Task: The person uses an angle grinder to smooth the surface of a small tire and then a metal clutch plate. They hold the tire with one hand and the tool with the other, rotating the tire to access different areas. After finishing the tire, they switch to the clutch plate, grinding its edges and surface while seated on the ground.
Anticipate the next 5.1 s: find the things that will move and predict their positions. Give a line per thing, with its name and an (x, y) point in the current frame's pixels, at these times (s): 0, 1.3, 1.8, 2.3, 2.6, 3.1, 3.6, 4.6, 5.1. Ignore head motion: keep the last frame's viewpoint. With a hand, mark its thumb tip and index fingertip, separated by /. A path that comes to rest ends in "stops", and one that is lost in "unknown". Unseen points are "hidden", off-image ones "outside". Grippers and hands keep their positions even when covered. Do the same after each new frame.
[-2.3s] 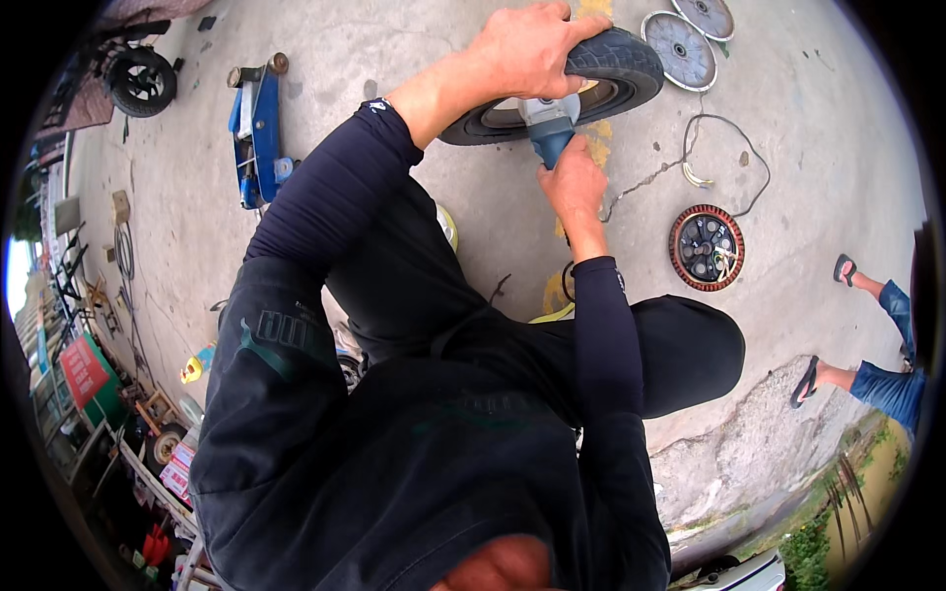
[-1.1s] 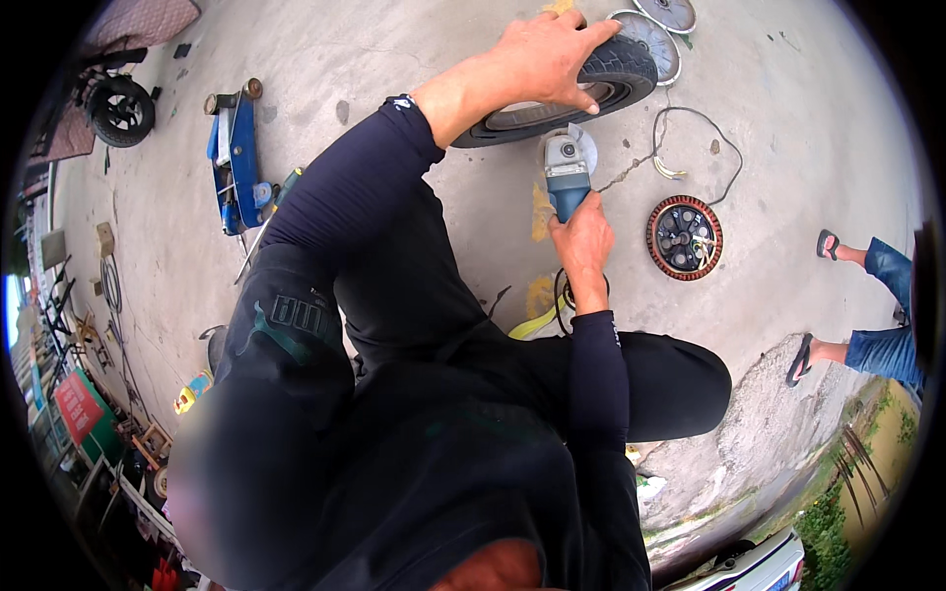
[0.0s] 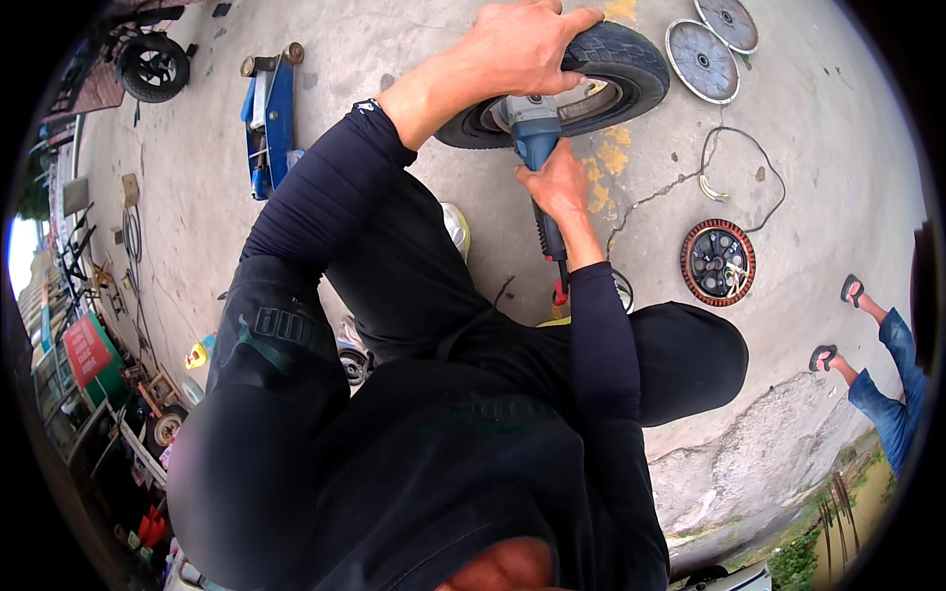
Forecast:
small black tire with metal rim: (556, 89) (581, 104) (569, 85) (571, 93) (572, 91) (577, 94) stops
blue and grey angle grinder: (538, 151) (558, 132) (558, 177) (545, 155) (561, 159) (574, 183) (548, 158) (568, 150) (553, 155)
left hand: (573, 69)/(592, 12) (563, 78)/(598, 17) (591, 61)/(599, 7) (615, 74)/(606, 19) (615, 74)/(611, 21) (621, 74)/(620, 20) (621, 79)/(621, 22) (629, 87)/(623, 28) (631, 87)/(624, 28)
right hand: (524, 170)/(556, 154) (548, 160)/(577, 146) (545, 193)/(579, 185) (530, 177)/(563, 161) (549, 181)/(579, 164) (558, 203)/(593, 189) (535, 180)/(567, 167) (563, 169)/(586, 152) (540, 177)/(570, 162)

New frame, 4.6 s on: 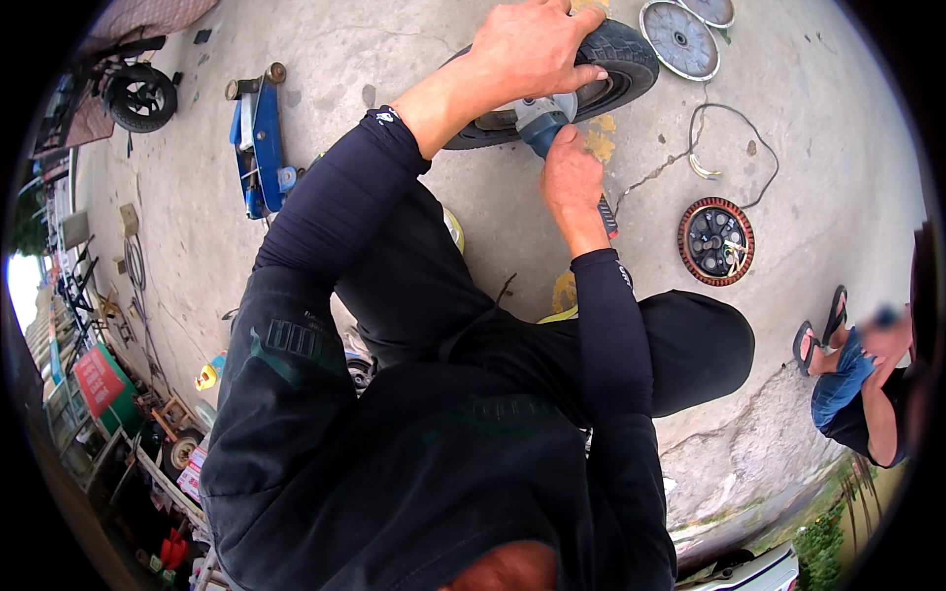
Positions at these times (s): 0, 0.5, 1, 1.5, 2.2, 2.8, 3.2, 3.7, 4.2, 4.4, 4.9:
small black tire with metal rim: (553, 86) (553, 87) (550, 83) (548, 82) (586, 78) (516, 84) stops
blue and grey angle grinder: (551, 142) (536, 148) (544, 146) (543, 147) (603, 191) (520, 145) (520, 141) (525, 142) (539, 135) (529, 144) (529, 142)
left hand: (599, 70)/(586, 12) (601, 70)/(587, 12) (597, 63)/(587, 7) (592, 60)/(582, 6) (552, 88)/(564, 11) (539, 70)/(554, 6) (545, 63)/(558, 2) stops
right hand: (548, 161)/(569, 142) (525, 171)/(554, 153) (535, 169)/(564, 148) (538, 171)/(563, 150) (587, 212)/(619, 198) (507, 164)/(537, 146) (515, 163)/(541, 143) (510, 161)/(541, 140) (533, 164)/(559, 136) (512, 164)/(543, 142) (524, 166)/(550, 144)

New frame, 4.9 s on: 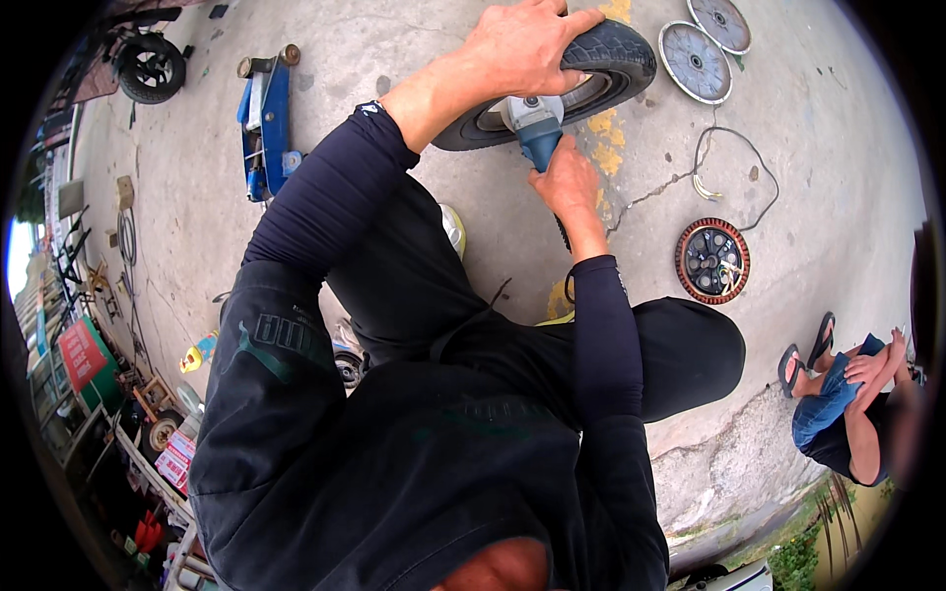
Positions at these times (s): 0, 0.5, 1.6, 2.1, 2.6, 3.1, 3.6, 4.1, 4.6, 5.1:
small black tire with metal rim: (547, 86) (558, 79) (557, 85) (556, 82) (558, 81) (559, 81) (559, 83) (566, 82) (595, 77) (542, 85)
blue and grey angle grinder: (542, 149) (546, 159) (581, 155) (541, 150) (552, 142) (555, 153) (550, 148) (580, 157) (589, 187) (536, 154)
left hand: (581, 71)/(597, 14) (577, 76)/(599, 17) (582, 68)/(606, 17) (590, 68)/(609, 13) (594, 65)/(607, 13) (597, 65)/(609, 12) (593, 66)/(606, 11) (606, 69)/(616, 15) (544, 81)/(558, 9) (553, 72)/(571, 9)
right hand: (535, 172)/(563, 152) (527, 170)/(559, 155) (562, 177)/(594, 166) (524, 169)/(555, 155) (547, 163)/(571, 146) (538, 171)/(567, 154) (538, 169)/(568, 152) (577, 176)/(601, 154) (574, 205)/(606, 194) (522, 175)/(553, 160)

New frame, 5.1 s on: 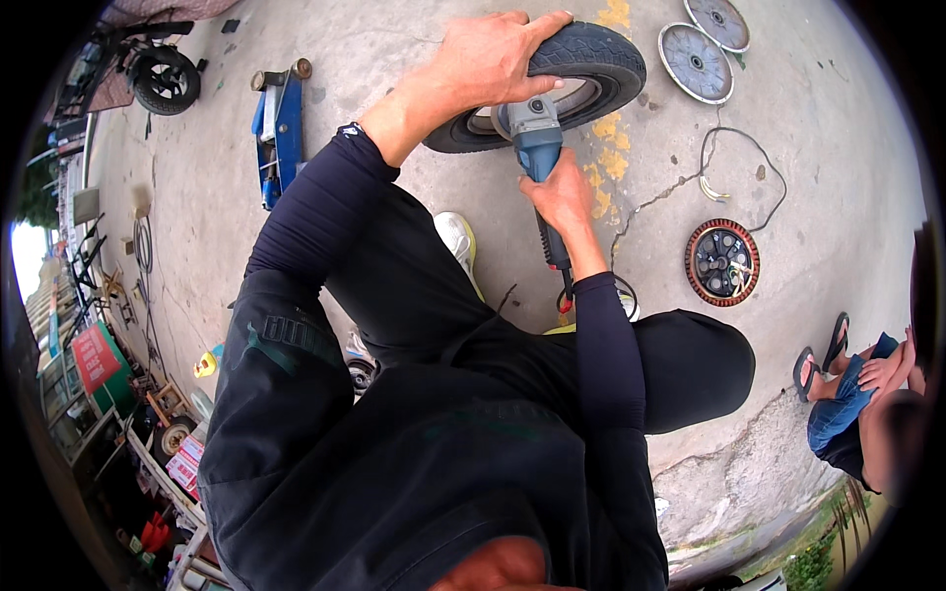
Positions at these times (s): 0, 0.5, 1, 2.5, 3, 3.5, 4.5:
small black tire with metal rim: (537, 89) (548, 84) (546, 83) (561, 89) (596, 84) (520, 94) (537, 89)
blue and grey angle grinder: (540, 160) (534, 147) (551, 145) (580, 164) (585, 201) (544, 180) (556, 148)
left hand: (546, 76)/(560, 13) (570, 67)/(578, 14) (576, 66)/(580, 12) (591, 73)/(597, 20) (558, 88)/(569, 22) (532, 83)/(548, 18) (572, 78)/(577, 20)
right hand: (526, 181)/(557, 165) (525, 166)/(552, 148) (546, 162)/(569, 143) (583, 184)/(600, 165) (574, 224)/(602, 209) (530, 200)/(561, 182) (551, 164)/(569, 144)

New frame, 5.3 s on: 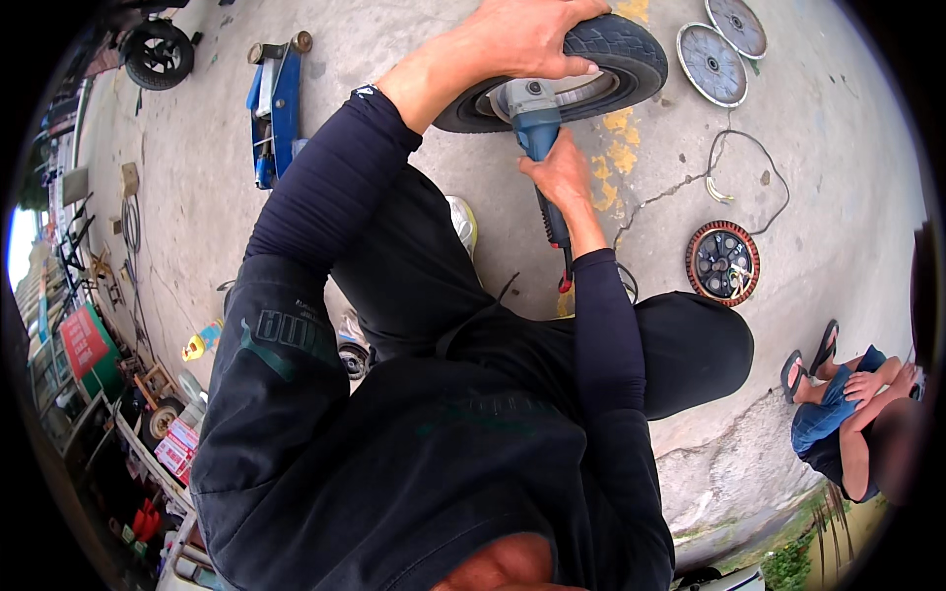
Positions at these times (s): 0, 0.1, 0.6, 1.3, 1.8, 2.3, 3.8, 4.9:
small black tire with metal rim: (553, 75) (553, 75) (554, 74) (594, 77) (514, 82) (532, 74) stops
blue and grey angle grinder: (538, 139) (542, 139) (555, 141) (605, 193) (555, 177) (516, 137) (551, 155) (543, 143)
left hand: (582, 59)/(597, 4) (583, 59)/(598, 4) (588, 58)/(601, 5) (587, 74)/outside (536, 59)/(564, 5) (565, 55)/(591, 3) (569, 45)/outside (580, 57)/(600, 6)
right hand: (523, 161)/(555, 142) (527, 162)/(559, 144) (555, 162)/(575, 140) (588, 211)/(621, 200) (541, 197)/(574, 176) (498, 149)/(528, 133) (533, 175)/(563, 158) (535, 165)/(562, 147)

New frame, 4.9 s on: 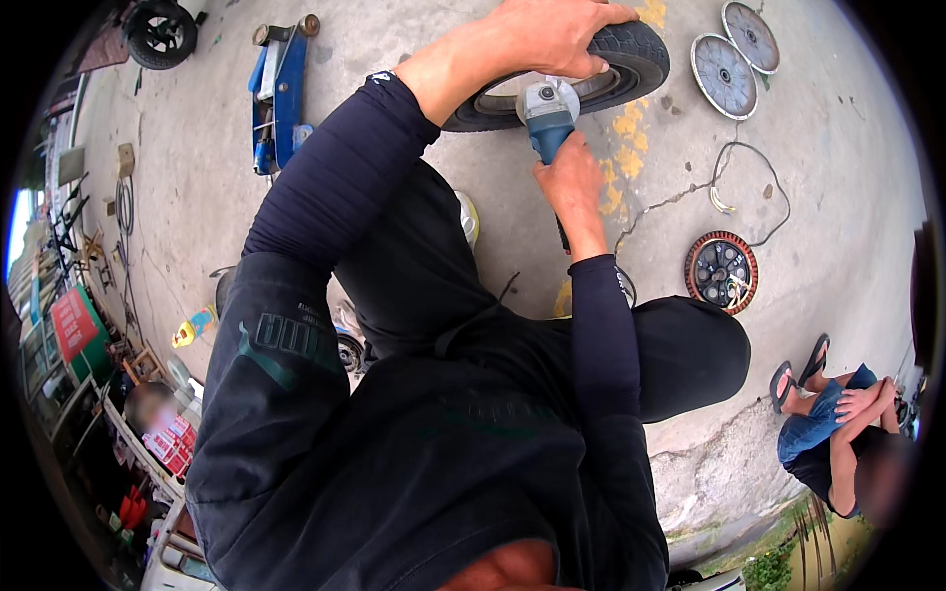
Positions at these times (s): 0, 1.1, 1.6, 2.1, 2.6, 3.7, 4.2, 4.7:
small black tire with metal rim: (557, 77) (602, 88) (571, 94) (581, 85) (560, 64) (593, 71) (625, 49) (622, 38)
blue and grey angle grinder: (553, 143) (598, 188) (547, 156) (585, 141) (651, 214) (721, 255) (706, 266) (688, 238)
left hand: (603, 61)/(626, 12) (587, 75)/(606, 10) (618, 77)/(626, 17) (632, 68)/(634, 18) (608, 11)/outside outside (674, 24)/outside (675, 3)/outside
right hand: (543, 164)/(571, 148) (579, 207)/(613, 197) (529, 168)/(560, 154) (586, 161)/(599, 143) (635, 198)/(643, 199) (708, 242)/(720, 257) (693, 248)/(710, 246) (672, 223)/(682, 223)

